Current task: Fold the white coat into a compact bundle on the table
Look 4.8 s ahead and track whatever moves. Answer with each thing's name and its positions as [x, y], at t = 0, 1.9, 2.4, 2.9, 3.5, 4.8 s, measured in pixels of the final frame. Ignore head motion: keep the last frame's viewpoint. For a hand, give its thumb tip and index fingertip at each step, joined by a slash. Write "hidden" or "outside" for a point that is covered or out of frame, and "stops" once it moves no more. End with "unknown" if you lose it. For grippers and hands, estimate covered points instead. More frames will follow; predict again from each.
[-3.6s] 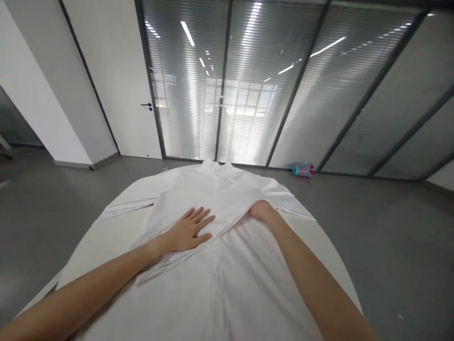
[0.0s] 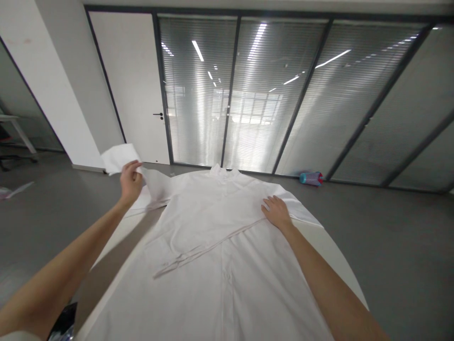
right hand: [262, 205]/[263, 200] [279, 252]/[281, 246] [281, 247]/[282, 241] [284, 245]/[285, 239] [285, 243]/[286, 238] [287, 243]/[288, 238]

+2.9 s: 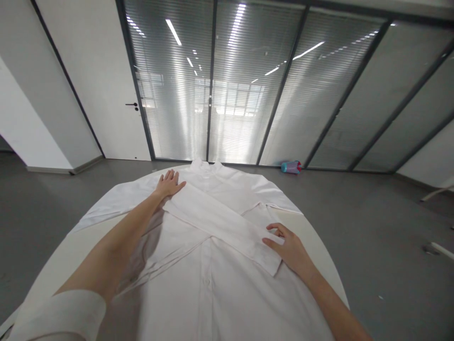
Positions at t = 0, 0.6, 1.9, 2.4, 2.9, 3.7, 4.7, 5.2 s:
white coat: [206, 256] [204, 262] [204, 262] [206, 264] [206, 265] [206, 260] [209, 251] [207, 252]
left hand: [184, 183]/[177, 173] [205, 204]/[204, 193] [221, 230]/[225, 215] [208, 210]/[210, 202] [185, 197]/[185, 187] [185, 185]/[182, 176] [203, 172]/[201, 161] [193, 179]/[197, 175]
right hand: [265, 238]/[267, 230] [267, 236]/[268, 229] [268, 235]/[269, 230] [274, 232]/[272, 227] [236, 254]/[241, 227] [227, 233]/[229, 216] [230, 239]/[231, 220] [229, 217]/[230, 215]

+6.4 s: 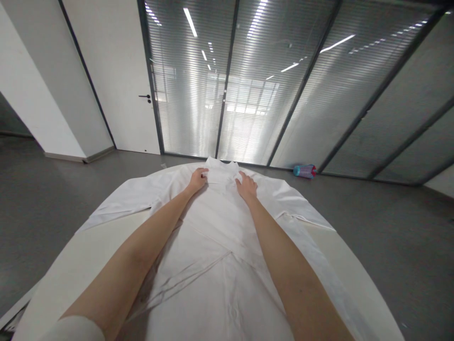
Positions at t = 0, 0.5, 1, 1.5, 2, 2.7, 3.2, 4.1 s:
left hand: [205, 179]/[209, 171] [208, 181]/[209, 171] [207, 182]/[208, 172] [199, 182]/[206, 170] [211, 183]/[215, 177] [223, 187]/[224, 179] [211, 180]/[212, 173] [215, 182]/[211, 173]
right hand: [238, 179]/[240, 172] [246, 182]/[244, 177] [249, 178]/[248, 179] [232, 182]/[233, 177] [225, 184]/[229, 177] [228, 181]/[233, 176] stops

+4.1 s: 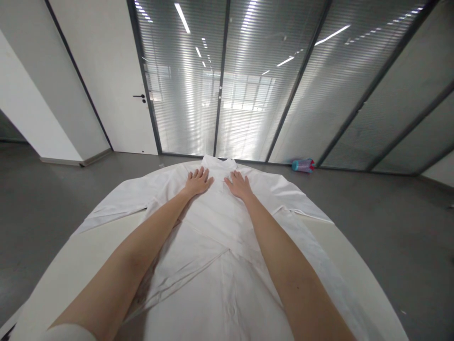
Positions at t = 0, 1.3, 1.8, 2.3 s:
white coat: [216, 258] [225, 269] [219, 279] [206, 276]
left hand: [212, 180]/[207, 171] outside outside outside
right hand: [225, 179]/[230, 173] [273, 205]/[282, 207] [260, 187]/[265, 192] [243, 171]/[248, 173]

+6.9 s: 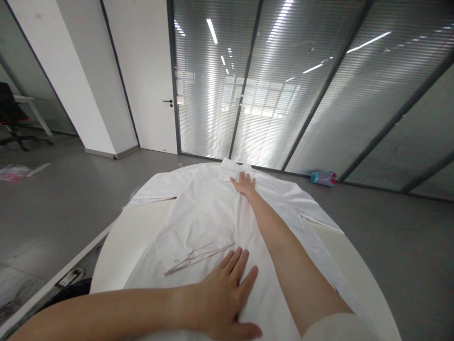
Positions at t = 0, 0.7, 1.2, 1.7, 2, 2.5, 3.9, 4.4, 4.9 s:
white coat: [211, 254] [211, 255] [217, 263] [221, 257] [231, 268] [233, 261] [237, 259] [240, 270] [233, 263]
left hand: [257, 331]/[259, 270] [188, 186]/[187, 186] [198, 182]/[197, 179] [219, 179]/[216, 178] [237, 193]/[235, 189] [234, 188]/[233, 183] [254, 205]/[243, 205] [246, 264]/[251, 269] [236, 248]/[247, 256]
right hand: [232, 178]/[241, 173] [137, 320]/[120, 311] [119, 322]/[108, 324] [177, 335]/[184, 329] outside outside outside outside [248, 299]/[243, 302]

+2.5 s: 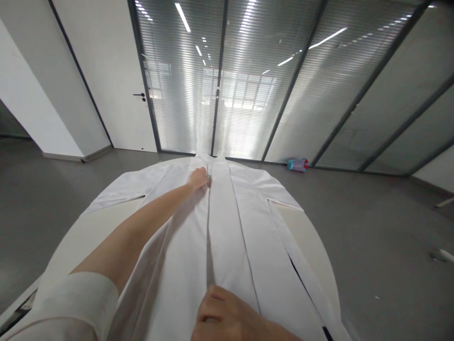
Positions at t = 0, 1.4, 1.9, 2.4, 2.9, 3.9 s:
white coat: [199, 250] [202, 248] [200, 257] [194, 251] [192, 255] [198, 260]
left hand: [207, 181]/[206, 176] [222, 194]/[213, 196] [206, 250]/[210, 254] [198, 237]/[207, 243] [196, 239]/[202, 247] [203, 247]/[206, 247]
right hand: outside outside outside [208, 282]/[202, 286] [208, 267]/[206, 270] outside

